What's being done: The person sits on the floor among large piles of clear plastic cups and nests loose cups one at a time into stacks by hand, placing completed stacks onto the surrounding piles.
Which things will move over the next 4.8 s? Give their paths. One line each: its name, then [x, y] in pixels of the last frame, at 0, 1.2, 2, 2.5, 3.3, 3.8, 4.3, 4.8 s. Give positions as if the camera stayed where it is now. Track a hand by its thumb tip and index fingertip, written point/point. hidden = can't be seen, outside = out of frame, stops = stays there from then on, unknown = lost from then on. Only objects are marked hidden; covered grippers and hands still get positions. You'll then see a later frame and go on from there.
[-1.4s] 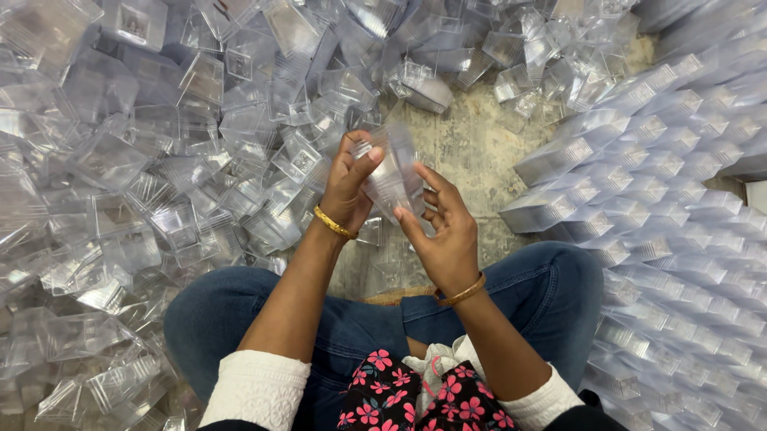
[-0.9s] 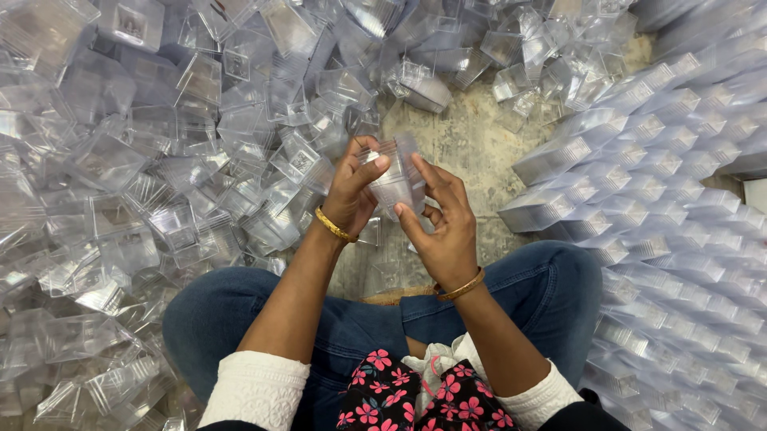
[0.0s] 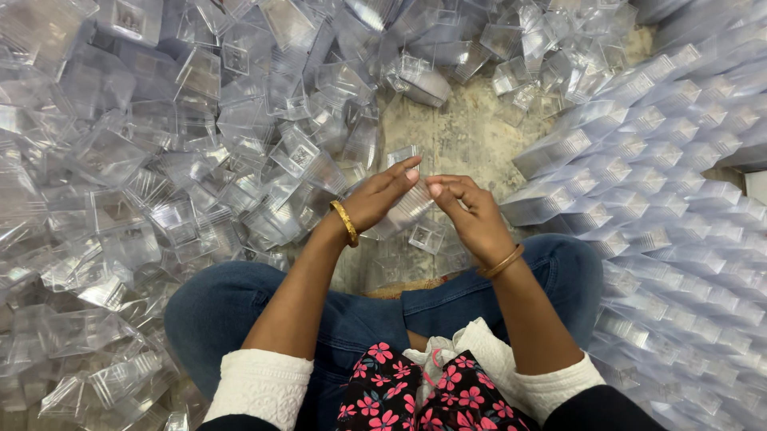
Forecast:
stack of clear plastic cups: [401, 201] [387, 202] [398, 212] [393, 213] [377, 204] [363, 204] [368, 210] [361, 211]
clear square plastic cup: [425, 238] [425, 238] [425, 238] [425, 238] [446, 230] hidden hidden hidden
left hand: [411, 179]/[415, 162] [393, 160]/[394, 170] [421, 201]/[420, 175] [421, 203]/[418, 172] [389, 176]/[376, 169] [377, 163]/[370, 164] [388, 173]/[380, 166] [379, 177]/[382, 157]
right hand: [435, 193]/[427, 196] [672, 143]/[717, 115] [441, 220]/[437, 190] [448, 209]/[448, 182] [455, 218]/[453, 216] [421, 191]/[419, 180] [427, 180]/[423, 179] [415, 186]/[407, 183]

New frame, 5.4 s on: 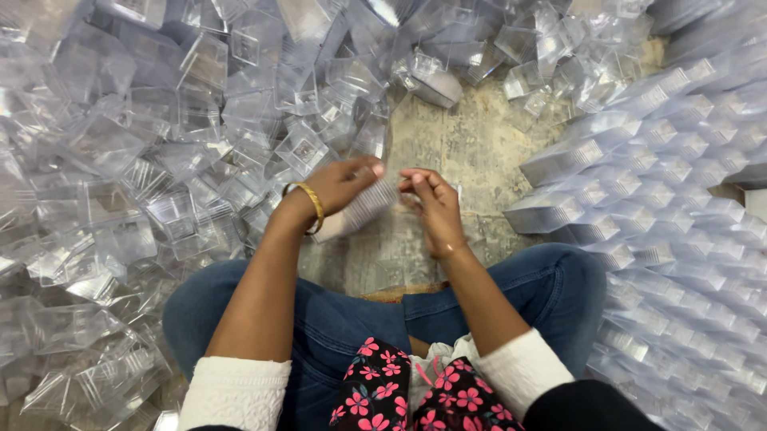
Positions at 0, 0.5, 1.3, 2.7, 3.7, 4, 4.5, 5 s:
stack of clear plastic cups: [357, 208] [348, 201] [383, 173] [380, 173] [526, 186] [565, 190] stops
left hand: [382, 170]/[379, 163] [370, 162]/[362, 155] [357, 120]/[367, 102] [345, 116]/[374, 112] [322, 147]/[310, 132] [310, 167]/[246, 131] [398, 158]/[369, 119] [400, 177]/[404, 158]
right hand: [408, 185]/[400, 180] [416, 198]/[421, 198] [375, 227]/[399, 184] [663, 71]/[749, 5] [522, 186]/[522, 157] [494, 183]/[495, 162] [498, 188]/[498, 168] [482, 217]/[477, 213]

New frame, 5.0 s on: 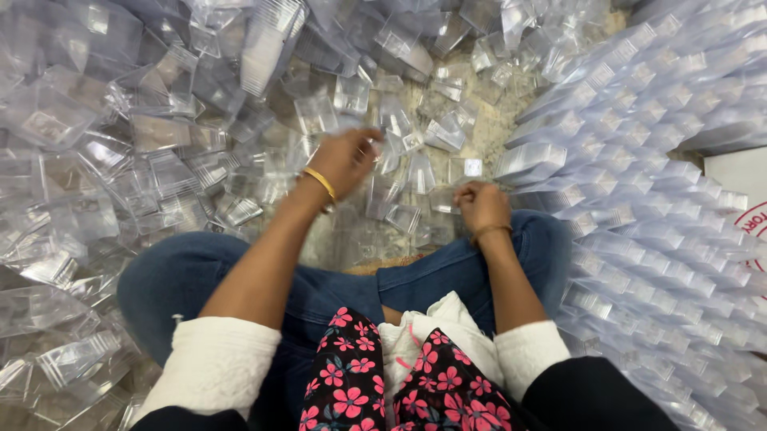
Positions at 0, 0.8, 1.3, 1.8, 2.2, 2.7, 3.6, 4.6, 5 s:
stack of clear plastic cups: hidden [390, 201] [374, 169] [371, 166] [354, 206] [369, 207] [380, 196] [341, 172] [340, 192]
clear square plastic cup: hidden hidden [379, 203] [379, 203] [379, 203] hidden hidden [376, 214] [411, 201]
left hand: [374, 157]/[378, 138] [402, 202]/[397, 177] [382, 164]/[362, 158] [379, 140]/[366, 139] [373, 176]/[365, 155] [381, 179]/[396, 156] [390, 177]/[408, 157] [352, 121]/[354, 138] [362, 155]/[345, 155]
right hand: [458, 197]/[454, 194] [415, 194]/[410, 175] [439, 189]/[436, 187] [404, 170]/[407, 158] [415, 185]/[410, 181] [433, 177]/[430, 175] [455, 190]/[457, 174] [385, 206]/[385, 197] [426, 204]/[429, 201]

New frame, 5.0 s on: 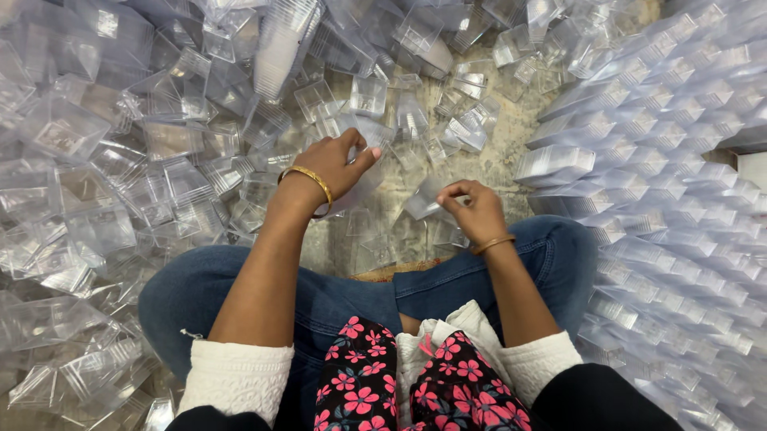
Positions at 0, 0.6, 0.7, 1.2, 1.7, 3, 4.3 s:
stack of clear plastic cups: [354, 189] [358, 203] [358, 206] [404, 237] [385, 219] [386, 170] [398, 154]
clear square plastic cup: [427, 199] [459, 181] [455, 184] [438, 186] [436, 179] hidden hidden
short stack of clear cups: [471, 127] [471, 127] [471, 127] [471, 127] [471, 127] [458, 151] hidden
left hand: [376, 151]/[358, 151] [394, 169]/[375, 170] [394, 172]/[375, 173] [439, 223]/[450, 175] [421, 191]/[420, 153] [367, 108]/[402, 122] [356, 109]/[371, 92]
right hand: [441, 200]/[443, 196] [467, 191]/[472, 185] [466, 191]/[471, 187] [459, 193]/[461, 188] [465, 187]/[464, 180] [451, 185]/[453, 158] [395, 218]/[423, 167]

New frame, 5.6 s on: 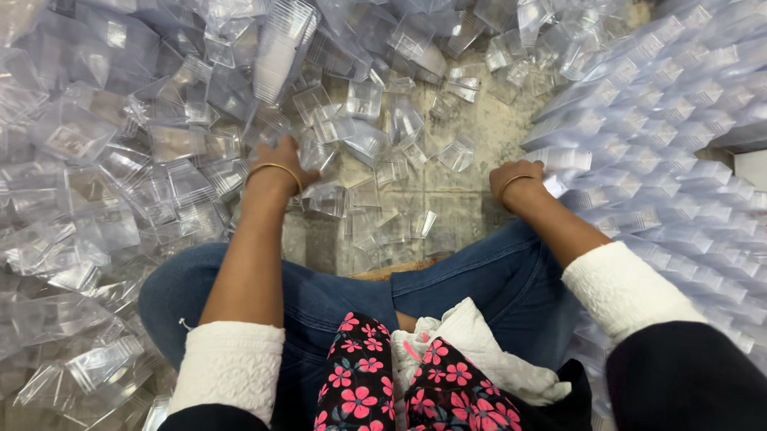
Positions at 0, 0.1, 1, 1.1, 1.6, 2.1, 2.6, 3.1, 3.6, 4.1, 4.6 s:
stack of clear plastic cups: [545, 189] [545, 188] [528, 199] stops
stack of clear plastic cups: hidden hidden [336, 148] [338, 150] [356, 177] [334, 142] [340, 158] [394, 203] [372, 186] [370, 164] [364, 157]
clear square plastic cup: [326, 200] [326, 200] [326, 200] [326, 200] [326, 200] [326, 200] [350, 204] [415, 193] hidden hidden hidden
clear square plastic cup: [404, 120] [404, 120] [404, 120] [404, 120] [404, 120] [404, 120] [404, 120] [404, 120] [404, 120] [406, 123] [419, 186]
left hand: [319, 175]/[294, 145] [339, 188]/[316, 148] [324, 112]/[326, 123] [334, 111]/[334, 115] [374, 158]/[369, 159] [335, 105]/[329, 115] [351, 124]/[332, 131] [403, 191]/[410, 164] [381, 171]/[382, 151] [376, 144]/[382, 135] [369, 140]/[371, 125]
right hand: [502, 192]/[496, 184] [500, 185]/[495, 179] [424, 198]/[425, 195] [411, 189]/[411, 189] [394, 160]/[373, 158] [375, 205]/[375, 199] [373, 189]/[364, 181] [418, 183]/[411, 181] [422, 179]/[418, 172] [426, 142]/[408, 125] [436, 170]/[430, 166]

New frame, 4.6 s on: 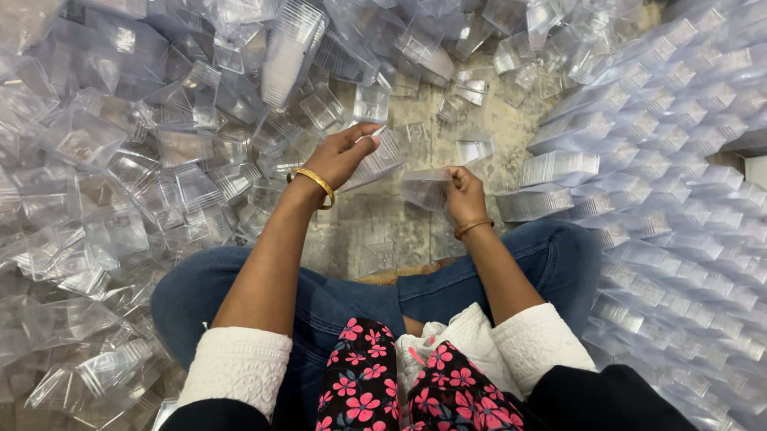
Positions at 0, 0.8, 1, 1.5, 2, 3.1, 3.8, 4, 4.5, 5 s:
stack of clear plastic cups: [370, 160] [394, 205] [380, 157] [363, 156] [397, 212] [357, 156] [349, 183] [387, 200] [386, 160] [360, 151]
clear square plastic cup: [475, 148] [475, 148] [479, 145] [441, 193] [445, 189] hidden hidden hidden hidden hidden
short stack of clear cups: [375, 143] [375, 143] [375, 143] [375, 143] [375, 143] [375, 143] [429, 170] [420, 176] hidden hidden
left hand: [375, 143]/[378, 127] [410, 195]/[416, 173] [386, 146]/[388, 130] [361, 111]/[359, 115] [421, 185]/[436, 167] [351, 116]/[353, 117] [372, 140]/[367, 134] [404, 164]/[408, 138] [366, 111]/[383, 91] [322, 100]/[367, 94]
right hand: [442, 173]/[437, 168] [416, 193]/[407, 190] [466, 143]/[476, 128] [454, 187]/[460, 182] [436, 193]/[424, 187] [407, 152]/[391, 135] [443, 159]/[437, 151] [425, 158]/[417, 145] [377, 208]/[404, 154] [388, 198]/[430, 128]

